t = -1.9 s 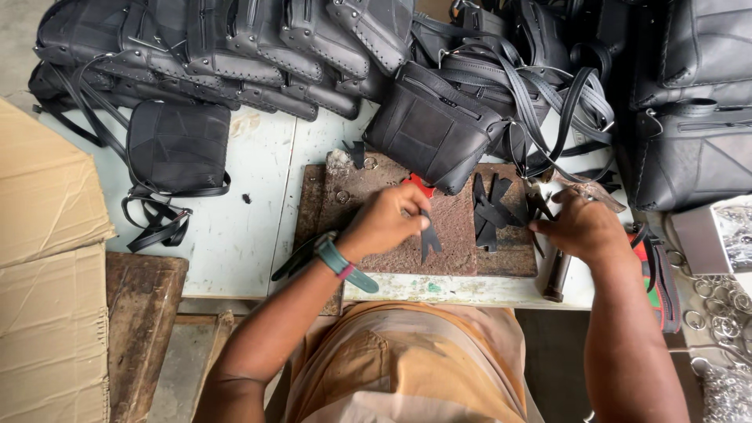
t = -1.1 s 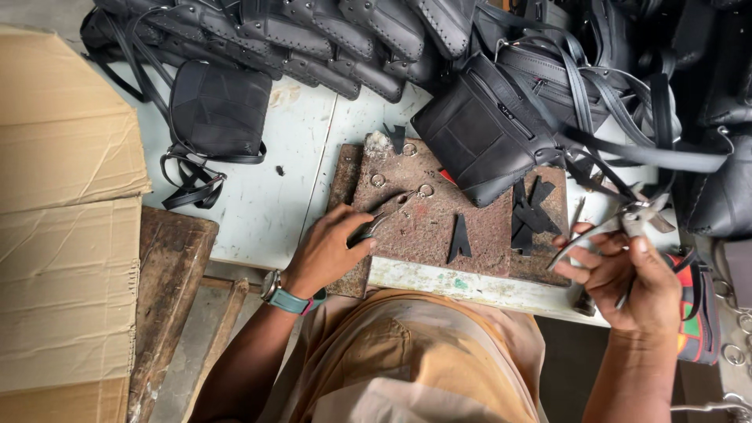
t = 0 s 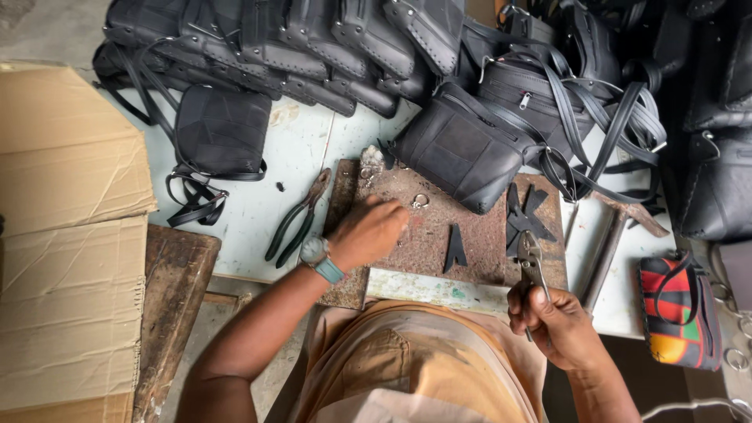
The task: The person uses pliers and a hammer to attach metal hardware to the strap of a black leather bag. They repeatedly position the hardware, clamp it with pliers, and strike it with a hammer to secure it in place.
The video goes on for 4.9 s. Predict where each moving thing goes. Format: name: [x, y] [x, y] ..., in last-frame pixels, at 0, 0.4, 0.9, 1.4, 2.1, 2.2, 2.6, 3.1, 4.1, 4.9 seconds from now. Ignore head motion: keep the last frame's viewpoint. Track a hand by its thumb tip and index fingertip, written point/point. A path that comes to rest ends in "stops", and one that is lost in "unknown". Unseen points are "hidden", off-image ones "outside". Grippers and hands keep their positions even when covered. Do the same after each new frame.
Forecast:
silver metal pliers: [532, 270] [514, 240] [497, 236] [484, 235] [491, 236] [492, 235] [491, 227] [492, 230] [496, 242] [496, 240]
small metal ring: [409, 200] [423, 203] [458, 202] [467, 207] [466, 207] [467, 207] [478, 199] [482, 199] [488, 213] [484, 210]
left hand: [399, 224]/[396, 226] [418, 204]/[424, 203] [446, 206]/[446, 201] [455, 213]/[454, 202] [452, 219]/[458, 206] [456, 216]/[460, 204] [471, 215]/[463, 189] [472, 207]/[474, 191] [479, 216]/[480, 204] [470, 215]/[472, 206]
right hand: [541, 294]/[531, 320] [511, 264]/[501, 285] [482, 260]/[475, 262] [471, 256]/[477, 251] [485, 258]/[498, 251] [485, 261]/[501, 258] [476, 255]/[476, 260] [479, 258]/[479, 263] [487, 272]/[472, 272] [486, 268]/[490, 261]

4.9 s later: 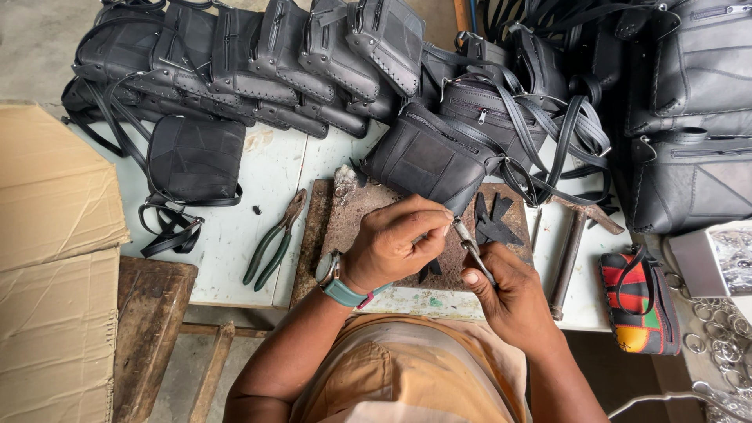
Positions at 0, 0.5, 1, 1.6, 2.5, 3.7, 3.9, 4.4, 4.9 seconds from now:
silver metal pliers: [471, 248] [481, 245] [476, 247] [483, 246] [501, 230] [503, 231] [503, 232] [491, 223] [502, 223]
green-handled pliers: [276, 240] [276, 240] [276, 240] [276, 240] [275, 222] [409, 240] [408, 242] [422, 232] [409, 227]
small metal ring: [456, 220] [467, 216] [460, 221] [469, 220] [492, 216] [472, 218] [471, 220] [474, 198] [469, 209]
left hand: [443, 226]/[444, 216] [456, 236]/[445, 210] [449, 227]/[451, 216] [454, 237]/[451, 215] [283, 238]/[275, 227] [378, 274]/[389, 262] [377, 270]/[389, 261] [403, 252]/[400, 247] [379, 248]/[380, 238]
right hand: [463, 276]/[468, 269] [465, 269]/[478, 267] [468, 274]/[485, 268] [468, 265]/[494, 277] [489, 233]/[504, 244] [515, 241]/[514, 226] [517, 243]/[515, 226] [477, 224]/[496, 239] [519, 238]/[520, 225]

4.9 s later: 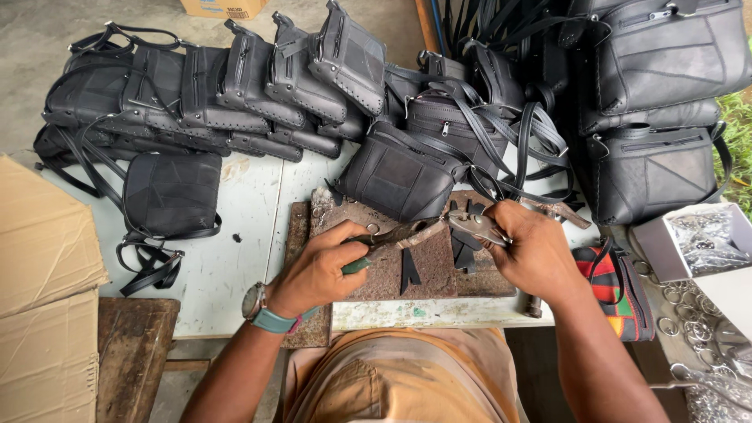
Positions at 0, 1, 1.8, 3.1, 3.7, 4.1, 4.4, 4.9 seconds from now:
silver metal pliers: [479, 228] [507, 209] [534, 215] [536, 216] [513, 217] [536, 212] [526, 204] [522, 209]
green-handled pliers: [390, 241] [375, 244] [330, 268] stops
black forked leather tab: hidden hidden [467, 219] [471, 237] [472, 232] [470, 238] [468, 237] hidden
small metal ring: [445, 217] hidden hidden [477, 225] [476, 225] [474, 227] [474, 224] [455, 223]
left hand: [362, 264]/[362, 254] [397, 270]/[389, 253] [456, 246]/[460, 245] [476, 219]/[474, 222] [468, 218]/[468, 220] [465, 224]/[471, 223] [465, 225]/[472, 219] [450, 226]/[450, 220]
right hand: [497, 241]/[496, 229] [500, 224]/[518, 232] [518, 223]/[532, 239] [491, 235]/[517, 230] [476, 232]/[500, 230] [480, 233]/[503, 225] [479, 225]/[495, 220] [456, 230]/[483, 225]

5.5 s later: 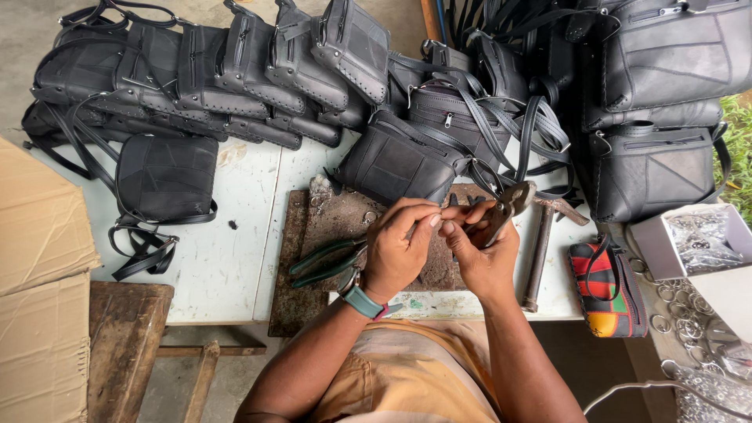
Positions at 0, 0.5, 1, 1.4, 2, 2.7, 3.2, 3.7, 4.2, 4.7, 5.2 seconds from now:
silver metal pliers: [506, 209] [493, 186] [460, 214] [464, 209] [462, 209] [471, 213] [462, 225] stops
black forked leather tab: hidden hidden hidden hidden hidden [438, 199] [433, 215] [431, 217] hidden hidden hidden
small metal ring: [441, 220] [436, 212] [438, 207] [440, 206] [437, 205] [434, 209] [434, 209] [430, 209] [428, 211] stops
left hand: [435, 217]/[435, 208] [434, 221]/[433, 200] [431, 205]/[438, 205] [432, 207]/[441, 206] [430, 206]/[441, 209] [427, 215]/[430, 216] [427, 215]/[422, 218] [425, 215]/[421, 213] [423, 220]/[422, 215] [421, 221]/[421, 217] [422, 224]/[422, 224]
right hand: [447, 227]/[468, 220] [442, 212]/[464, 203] [440, 215]/[459, 204] [443, 211]/[463, 201] [445, 215]/[461, 201] [465, 228]/[493, 223] [456, 238]/[469, 228] [455, 240]/[469, 232] [457, 240]/[471, 233] [461, 240]/[485, 239] [464, 245]/[472, 231]

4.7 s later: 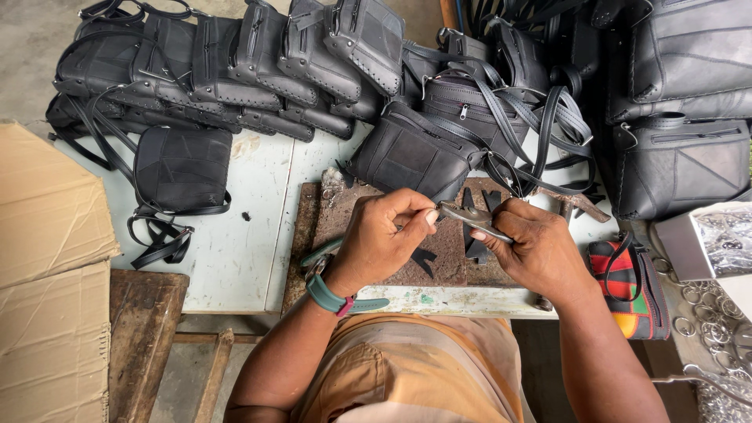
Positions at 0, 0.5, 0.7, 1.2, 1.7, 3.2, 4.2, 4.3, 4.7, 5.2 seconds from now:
silver metal pliers: [472, 220] [471, 220] [472, 220] [473, 222] [484, 215] [479, 219] [479, 207] [479, 205] [469, 192] [501, 185]
green-handled pliers: [323, 251] [323, 251] [323, 251] [323, 251] [369, 235] [387, 240] [407, 234] [411, 234] [427, 224] [411, 224]
black forked leather tab: hidden hidden hidden [437, 211] hidden hidden [442, 210] [442, 210] [447, 199] [444, 204]
small metal ring: [438, 207] [439, 210] [437, 209] [447, 204] [463, 203] [444, 216] [451, 196] [451, 193] [453, 175] [463, 190]
left hand: [433, 215]/[433, 211] [434, 219]/[434, 219] [433, 218]/[434, 213] [428, 223]/[424, 205] [344, 258]/[340, 245] [350, 272]/[371, 265] [388, 266]/[397, 261] [394, 268]/[403, 264] [426, 272]/[434, 267] [382, 249]/[385, 237]
right hand: [474, 235]/[499, 234] [477, 241]/[485, 226] [475, 244]/[497, 232] [461, 233]/[481, 221] [472, 220]/[494, 221] [492, 218]/[496, 206] [487, 209]/[493, 208] [486, 205]/[492, 207] [465, 191]/[473, 197] [493, 194]/[507, 173]

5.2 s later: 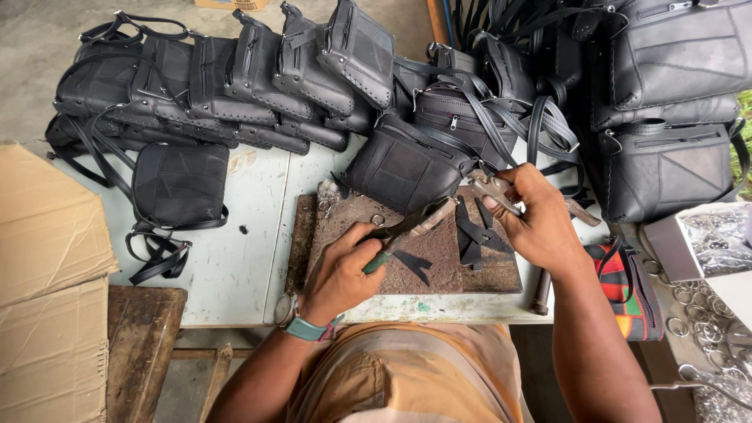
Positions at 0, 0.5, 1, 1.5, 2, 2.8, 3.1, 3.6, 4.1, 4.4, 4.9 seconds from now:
silver metal pliers: [493, 193] [472, 191] [483, 183] [475, 207] [472, 216] [472, 215] [470, 220] [464, 205] [466, 209] [467, 211] [466, 218]
green-handled pliers: [405, 233] [395, 234] [392, 236] [389, 235] [389, 233] [382, 231] [378, 232] [385, 234] [366, 228] [372, 228] [374, 229]
black forked leather tab: [439, 213] [436, 219] [435, 221] [438, 211] [434, 215] [430, 221] [427, 223] [429, 217] [427, 218] [430, 220] [437, 215]
small metal ring: [457, 199] [444, 205] [441, 207] [435, 200] [438, 200] [433, 211] [429, 213] [426, 198] [420, 207] [426, 209] [428, 220]
left hand: [379, 258]/[382, 246] [368, 258]/[369, 246] [365, 259]/[366, 247] [363, 259]/[365, 251] [365, 259]/[372, 247] [350, 255]/[350, 247] [346, 258]/[346, 249] [362, 260]/[366, 251] [333, 255]/[345, 234] [340, 253]/[350, 238] [339, 253]/[342, 241]
right hand: [487, 202]/[499, 180] [445, 208]/[450, 202] [447, 209]/[448, 207] [470, 227]/[490, 213] [467, 231]/[480, 218] [477, 232]/[494, 220] [483, 234]/[496, 224] [480, 225]/[495, 215] [482, 222]/[495, 210] [496, 228]/[501, 214] [500, 233]/[506, 220]

